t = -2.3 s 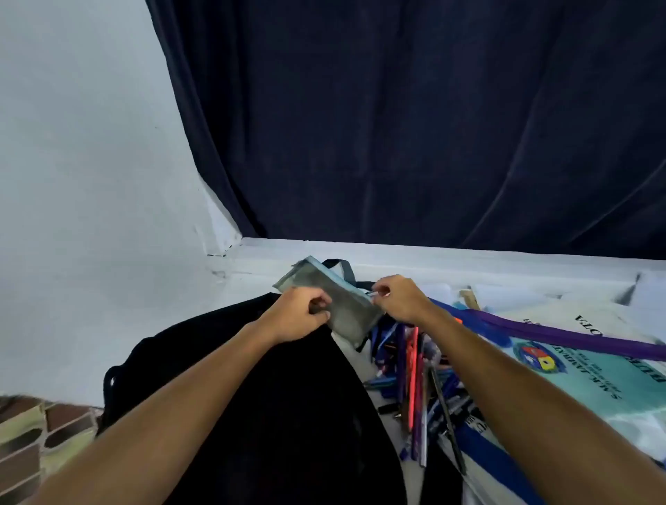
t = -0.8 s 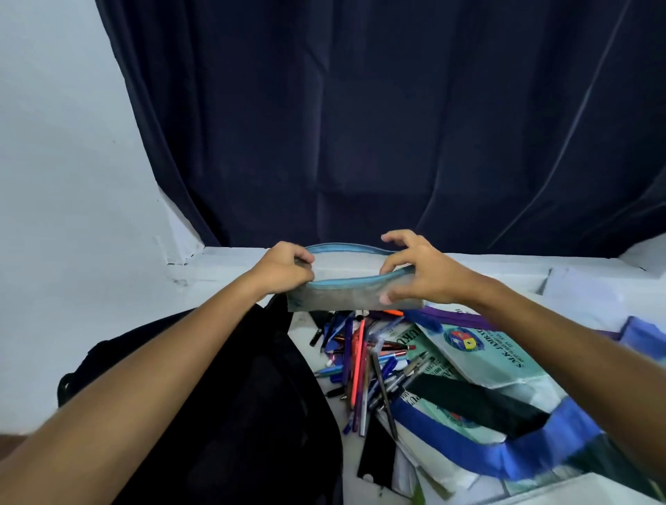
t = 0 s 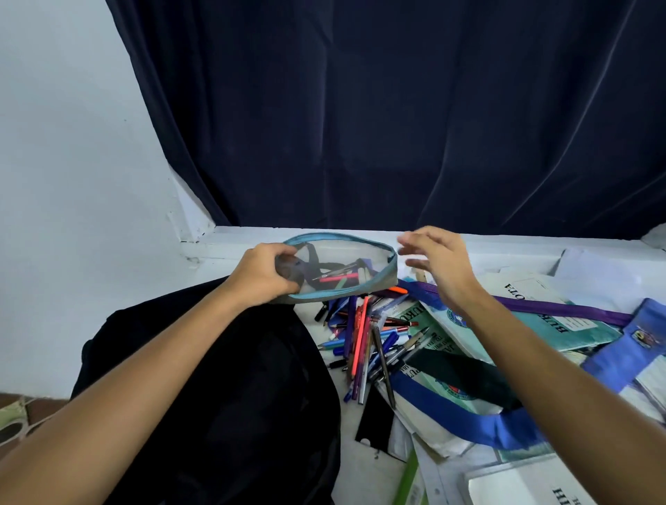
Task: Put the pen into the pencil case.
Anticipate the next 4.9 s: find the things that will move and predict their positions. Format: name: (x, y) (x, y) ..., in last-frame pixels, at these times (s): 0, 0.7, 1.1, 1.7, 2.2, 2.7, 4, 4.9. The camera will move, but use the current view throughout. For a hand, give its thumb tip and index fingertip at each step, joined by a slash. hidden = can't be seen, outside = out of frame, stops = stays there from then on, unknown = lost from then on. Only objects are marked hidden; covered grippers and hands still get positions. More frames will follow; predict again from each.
mesh pencil case with blue zipper: (338, 269) (316, 297) (337, 300) (383, 301) (321, 275) (345, 283) (395, 289) (329, 285)
dark grey pen: (383, 367) (388, 374) (444, 251) hidden hidden hidden hidden hidden
blue ballpoint pen: (383, 351) (383, 351) (383, 351) (383, 351) (383, 351) (383, 351) (383, 351) (369, 371)
left hand: (296, 287)/(296, 249) (285, 310)/(285, 272) (306, 306)/(311, 265) (348, 297)/(352, 254) (293, 289)/(295, 247) (323, 302)/(316, 259) (375, 308)/(360, 255) (314, 303)/(295, 257)
right hand: (403, 237)/(400, 246) (375, 348)/(395, 346) (446, 235)/(450, 241) (369, 297)/(381, 287) (409, 301)/(422, 310) (421, 337)/(422, 336) (427, 256)/(428, 261) (367, 345)/(385, 350)

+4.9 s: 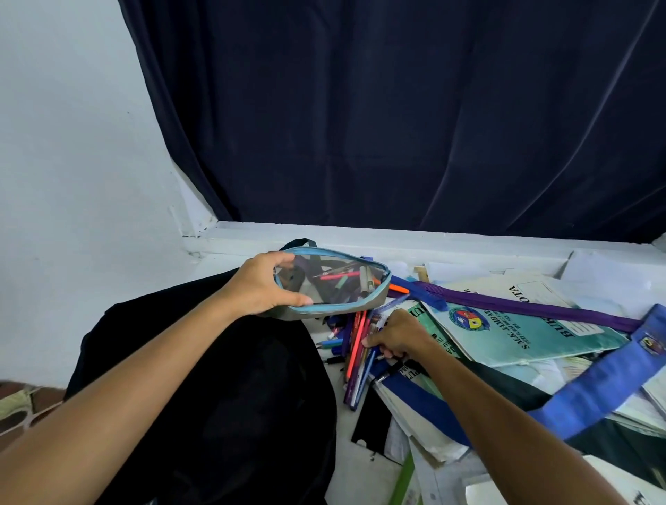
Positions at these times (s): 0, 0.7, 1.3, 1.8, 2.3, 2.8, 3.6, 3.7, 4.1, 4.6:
mesh pencil case with blue zipper: (328, 283) (331, 288) (374, 303) (340, 290) (318, 291) (320, 304) (346, 316) (341, 318) (302, 313) (231, 326)
blue ballpoint pen: (366, 373) (426, 305) (380, 289) hidden hidden hidden hidden hidden hidden (249, 350)
pale slim pen: (359, 377) (359, 377) (359, 377) (359, 377) (369, 378) (409, 300) (335, 321) (323, 323) (279, 332) (229, 342)
left hand: (312, 302)/(294, 254) (314, 308)/(302, 259) (351, 314)/(344, 263) (314, 305)/(310, 261) (294, 306)/(289, 261) (295, 318)/(290, 271) (315, 324)/(311, 280) (311, 327)/(307, 284) (281, 331)/(278, 287) (217, 341)/(205, 298)
right hand: (366, 345)/(384, 351) (430, 290)/(445, 299) (367, 287)/(390, 287) (429, 247)/(428, 254) (367, 342)/(387, 342) (424, 272)/(424, 280) (330, 308)/(337, 305) (328, 302)/(334, 301) (345, 320)/(339, 314) (270, 345)/(265, 292)

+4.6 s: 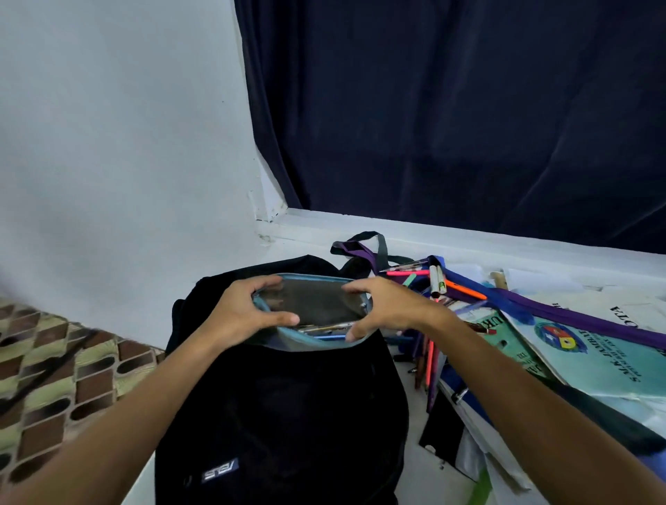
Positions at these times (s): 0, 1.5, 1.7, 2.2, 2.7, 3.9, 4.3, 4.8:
mesh pencil case with blue zipper: (310, 311) (344, 299) (348, 302) (347, 300) (348, 300) (351, 302) (357, 305) (357, 306)
dark purple pen: hidden (413, 324) (413, 324) (419, 329) (423, 326) (355, 318) (362, 320) (361, 320)
neon pink pencil: (430, 362) (430, 362) (430, 362) (430, 362) (430, 362) (430, 362) (432, 340) (453, 282)
left hand: (303, 324)/(286, 282) (329, 316)/(320, 269) (327, 314)/(320, 266) (328, 316)/(327, 269) (332, 317)/(323, 267) (337, 323)/(328, 270) (346, 324)/(336, 270) (340, 326)/(340, 281)
right hand: (347, 335)/(341, 282) (351, 229)/(350, 222) (341, 291)/(337, 279) (413, 297)/(441, 301) (422, 294)/(435, 297) (376, 259)/(388, 263) (430, 299)/(448, 310) (460, 248)/(463, 256)

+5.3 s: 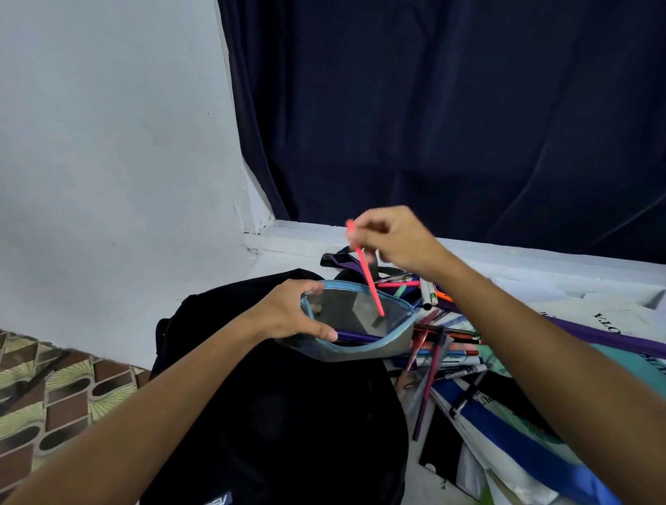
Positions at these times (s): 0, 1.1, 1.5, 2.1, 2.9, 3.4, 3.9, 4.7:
neon pink pencil: (365, 269) (333, 349) (338, 350) (341, 350) (336, 353) (336, 353) (338, 352) hidden
translucent red pen: (410, 360) (408, 366) (413, 357) (431, 274) (355, 346) (356, 346) hidden hidden
pink and purple pencil: (429, 385) (429, 385) (429, 385) (429, 385) (429, 385) (434, 392) (442, 247) (348, 343)
left hand: (335, 341)/(326, 286) (338, 347)/(330, 294) (342, 344)/(333, 292) (337, 345)/(336, 298) (337, 345)/(324, 293) (334, 344)/(329, 295) (343, 347)/(328, 299) (334, 347)/(322, 292)
right hand: (351, 234)/(352, 242) (422, 358)/(413, 345) (430, 349)/(427, 344) (468, 262)/(468, 264) (425, 286)/(439, 299) (434, 330)/(451, 342) (451, 184)/(451, 195) (332, 303)/(339, 300)

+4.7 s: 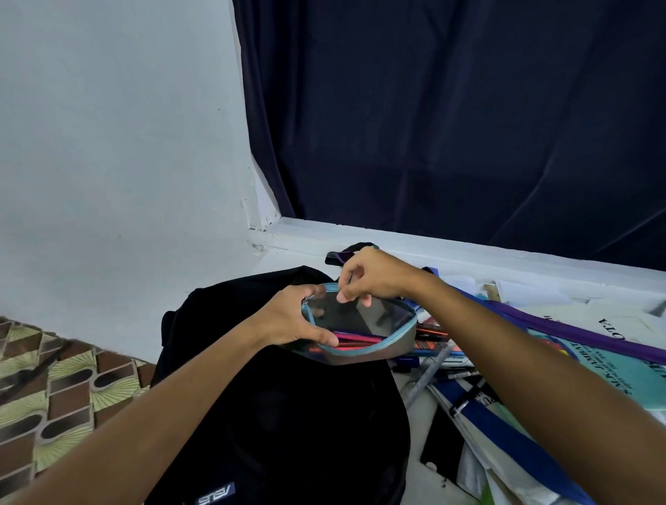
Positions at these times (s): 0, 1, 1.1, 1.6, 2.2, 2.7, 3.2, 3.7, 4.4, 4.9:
pink and purple pencil: (357, 337) (369, 348) (369, 348) (370, 350) (361, 351) (362, 352) (361, 351) (360, 350) hidden hidden
small clear ruler: (428, 373) (424, 377) (423, 373) (459, 297) (366, 317) (368, 330) (360, 329) (367, 329) (367, 330) (361, 340)
dark grey pencil: hidden hidden hidden hidden hidden hidden hidden hidden (447, 307) (364, 312)
left hand: (339, 344)/(328, 289) (344, 346)/(344, 296) (344, 347)/(345, 294) (344, 348)/(341, 296) (344, 350)/(326, 294) (344, 351)/(336, 301) (339, 350)/(335, 298) (334, 347)/(328, 294) (334, 344)/(335, 296) (337, 344)/(327, 292)
right hand: (338, 300)/(344, 298) (445, 361)/(441, 351) (445, 361)/(446, 352) (485, 275)/(496, 278) (387, 294)/(381, 300) (375, 316)/(382, 322) (364, 318)/(365, 320) (439, 295)/(434, 301) (432, 302)/(435, 300) (354, 306)/(357, 303)

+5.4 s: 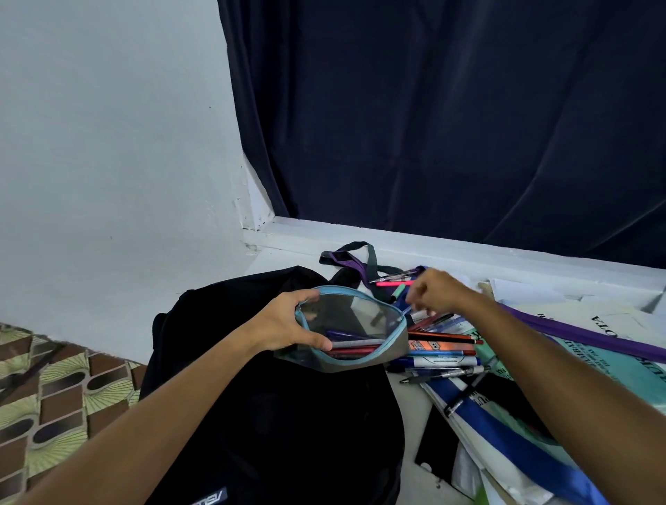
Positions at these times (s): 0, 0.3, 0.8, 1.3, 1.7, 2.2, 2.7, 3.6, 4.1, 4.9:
orange striped pencil: (440, 334) (423, 333) (427, 288) (357, 314) (353, 352) (356, 351) (353, 351) stops
black pencil: (442, 339) (442, 339) (442, 339) (442, 339) (442, 339) (423, 339) (414, 277) (352, 337) (354, 337) (353, 342)
left hand: (326, 348)/(321, 295) (330, 349)/(325, 297) (330, 349)/(322, 295) (337, 350)/(318, 293) (328, 345)/(330, 297) (338, 346)/(340, 301) (337, 344)/(333, 294) (332, 342)/(332, 292) (333, 341)/(333, 288) (328, 345)/(336, 299)
right hand: (421, 301)/(412, 308) (422, 344)/(415, 336) (415, 279)/(416, 275) (342, 309)/(341, 303) (414, 297)/(408, 302) (434, 347)/(430, 342) (413, 277)/(416, 276) (373, 293)/(369, 289) (436, 357)/(429, 355) (439, 369)/(440, 368)

